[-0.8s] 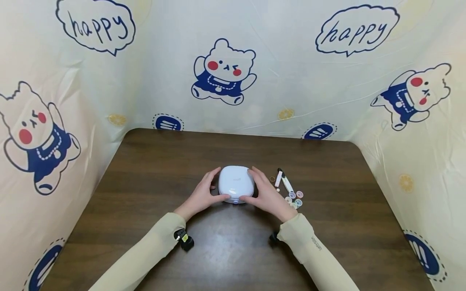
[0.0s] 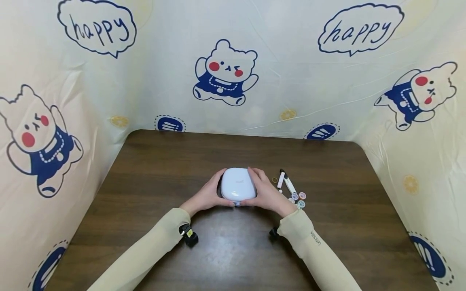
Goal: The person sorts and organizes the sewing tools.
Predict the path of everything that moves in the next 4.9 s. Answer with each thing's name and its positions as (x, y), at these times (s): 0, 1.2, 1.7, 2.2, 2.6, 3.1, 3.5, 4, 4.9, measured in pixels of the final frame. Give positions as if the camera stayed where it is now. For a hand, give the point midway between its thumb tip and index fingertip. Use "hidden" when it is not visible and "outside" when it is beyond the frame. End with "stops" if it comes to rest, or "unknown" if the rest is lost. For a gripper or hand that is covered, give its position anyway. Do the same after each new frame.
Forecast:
right hand: (238, 185) (237, 185) (237, 185) (237, 184) (237, 184) (239, 182) (241, 180) (246, 168) (250, 152)

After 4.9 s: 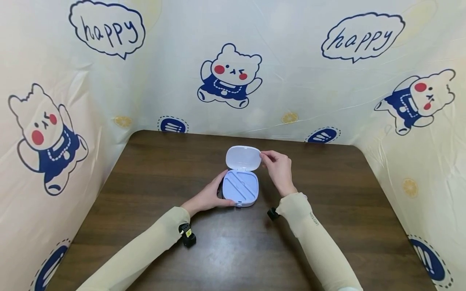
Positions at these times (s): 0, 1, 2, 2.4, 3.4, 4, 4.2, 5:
right hand: (253, 154) (253, 152) (253, 159) (251, 169) (241, 190) stops

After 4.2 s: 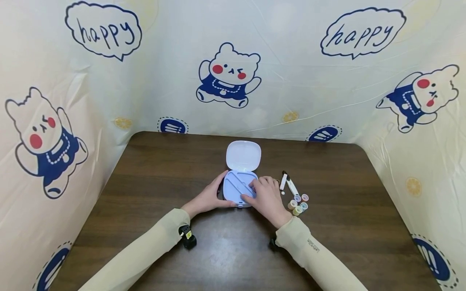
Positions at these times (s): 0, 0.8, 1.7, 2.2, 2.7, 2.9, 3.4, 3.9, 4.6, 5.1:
lavender divided tray: (241, 187) (241, 187) (245, 186) (259, 184) (274, 182) (281, 182) (300, 179) (318, 178) (322, 177) (323, 177)
right hand: (239, 193) (240, 191) (244, 190) (258, 189) (274, 188) (281, 188) (301, 185) (317, 184) (322, 182) (322, 182)

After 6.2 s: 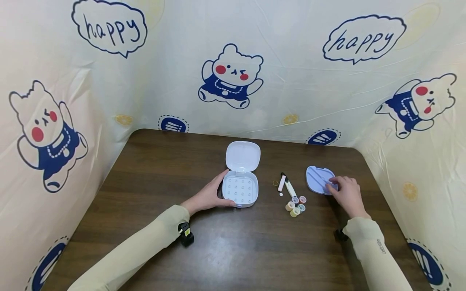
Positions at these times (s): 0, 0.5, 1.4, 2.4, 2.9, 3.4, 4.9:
orange thread spool: (302, 200) (302, 200) (302, 200) (301, 199) (304, 198) (302, 194) (275, 184)
right hand: (323, 184) (311, 189) (298, 201) (297, 201) (298, 200) (297, 196) (269, 185)

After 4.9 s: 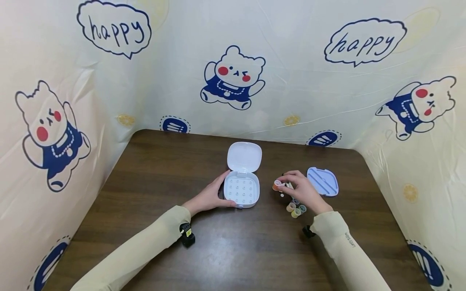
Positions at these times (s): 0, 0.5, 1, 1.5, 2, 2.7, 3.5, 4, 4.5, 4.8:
orange thread spool: (277, 185) (267, 184) (258, 182) (251, 182) (245, 180) (237, 180) (232, 179) stops
right hand: (271, 185) (260, 185) (251, 183) (244, 182) (238, 181) (230, 181) (227, 179) stops

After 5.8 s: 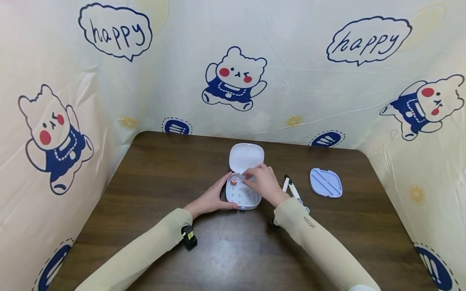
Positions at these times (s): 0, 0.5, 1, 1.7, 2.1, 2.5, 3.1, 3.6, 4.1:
right hand: (236, 180) (249, 179) (263, 182) (283, 189) (290, 194) (296, 201) (300, 209) stops

